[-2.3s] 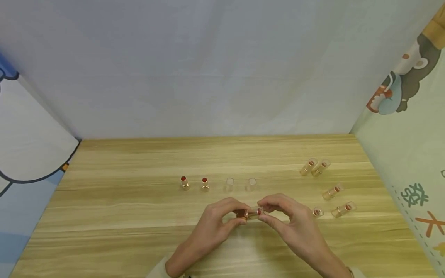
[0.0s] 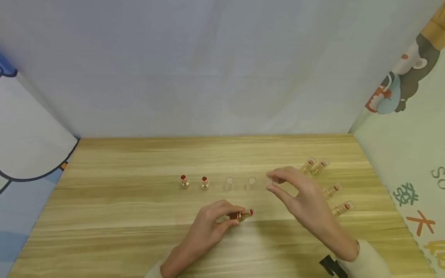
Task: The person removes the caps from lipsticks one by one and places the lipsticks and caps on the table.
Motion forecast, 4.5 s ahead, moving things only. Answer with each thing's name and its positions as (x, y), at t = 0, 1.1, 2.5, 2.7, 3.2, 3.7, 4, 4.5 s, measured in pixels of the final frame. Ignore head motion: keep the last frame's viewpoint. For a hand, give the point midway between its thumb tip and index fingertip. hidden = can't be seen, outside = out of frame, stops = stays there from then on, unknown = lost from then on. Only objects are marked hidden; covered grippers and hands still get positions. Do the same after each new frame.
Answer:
gold lipstick with red tip: (242, 215) (242, 215) (229, 206) (221, 202) (203, 190) (182, 182) (173, 180) (165, 180)
left hand: (239, 213) (238, 215) (227, 206) (220, 201) (201, 191) (183, 183) (175, 181) (167, 181)
right hand: (263, 181) (258, 176) (261, 176) (265, 177) (276, 184) (289, 194) (295, 199) (300, 206)

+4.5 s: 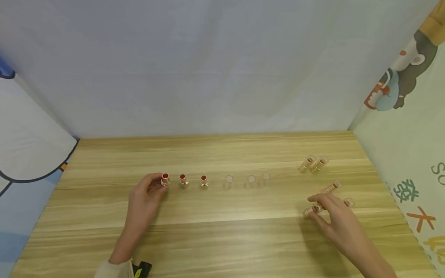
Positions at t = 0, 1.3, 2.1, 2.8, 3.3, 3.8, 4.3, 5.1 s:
gold lipstick with red tip: (311, 211) (311, 210) (305, 204) (288, 204) (278, 207) (269, 210) (263, 210) (251, 215)
clear lipstick cap: (316, 208) (317, 208) (314, 202) (298, 202) (288, 206) (279, 210) (273, 210) (261, 214)
left hand: (167, 180) (168, 182) (164, 182) (153, 180) (176, 189) (203, 198) (220, 201) (244, 211)
right hand: (300, 203) (300, 205) (297, 200) (281, 199) (273, 205) (266, 207) (259, 207) (249, 212)

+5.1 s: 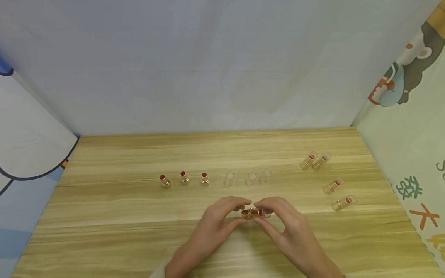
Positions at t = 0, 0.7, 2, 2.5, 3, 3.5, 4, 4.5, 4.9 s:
gold lipstick with red tip: (252, 213) (250, 214) (252, 217) (252, 217) (238, 218) (235, 219) (237, 221) (238, 222) (238, 217)
clear lipstick cap: (262, 212) (261, 214) (265, 216) (266, 215) (273, 206) (275, 196) (272, 198) stops
left hand: (245, 209) (247, 213) (247, 217) (245, 215) (233, 215) (230, 217) (231, 219) (233, 219) (233, 214)
right hand: (250, 210) (248, 212) (253, 214) (256, 212) (266, 202) (264, 193) stops

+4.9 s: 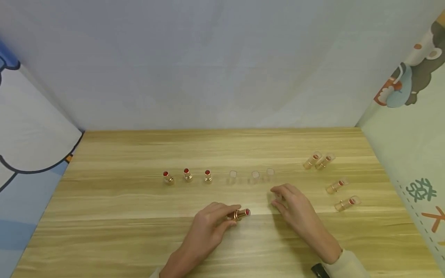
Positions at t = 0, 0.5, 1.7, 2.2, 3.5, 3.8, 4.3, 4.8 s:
gold lipstick with red tip: (239, 214) (240, 206) (249, 199) stops
gold lipstick with red tip: (344, 204) (344, 204) (344, 204) (344, 204) (272, 214) (261, 217) (257, 217) (256, 215)
clear lipstick cap: (353, 201) (353, 201) (353, 201) (352, 200) (284, 211) (271, 214) stops
left hand: (235, 212) (240, 204) (248, 196) (248, 196) (260, 210) (262, 216) (257, 217) (256, 215)
right hand: (266, 194) (280, 198) (345, 193) (339, 195) (278, 209) (265, 214) (262, 213) (259, 213)

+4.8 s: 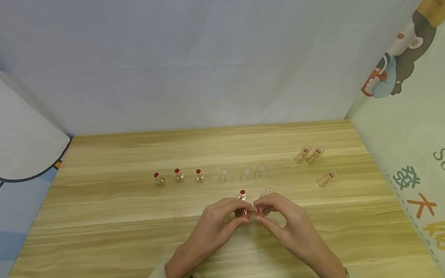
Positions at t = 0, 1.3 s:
gold lipstick with red tip: (248, 212) (225, 220)
clear lipstick cap: (261, 209) (235, 190)
left hand: (247, 212) (225, 220)
right hand: (249, 210) (225, 188)

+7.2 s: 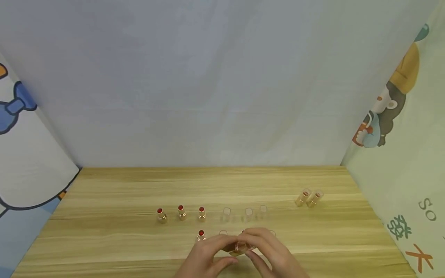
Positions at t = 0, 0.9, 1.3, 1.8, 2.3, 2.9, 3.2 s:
gold lipstick with red tip: (237, 249) (236, 249) (235, 249) (233, 250) (231, 249) (222, 242) (223, 242)
clear lipstick cap: (244, 246) (246, 248) (247, 247) (249, 243) (264, 230) (282, 210) (283, 216)
left hand: (237, 244) (236, 244) (236, 245) (233, 246) (231, 247) (223, 241) (223, 241)
right hand: (237, 239) (236, 240) (236, 241) (240, 237) (252, 227) (271, 207) (271, 212)

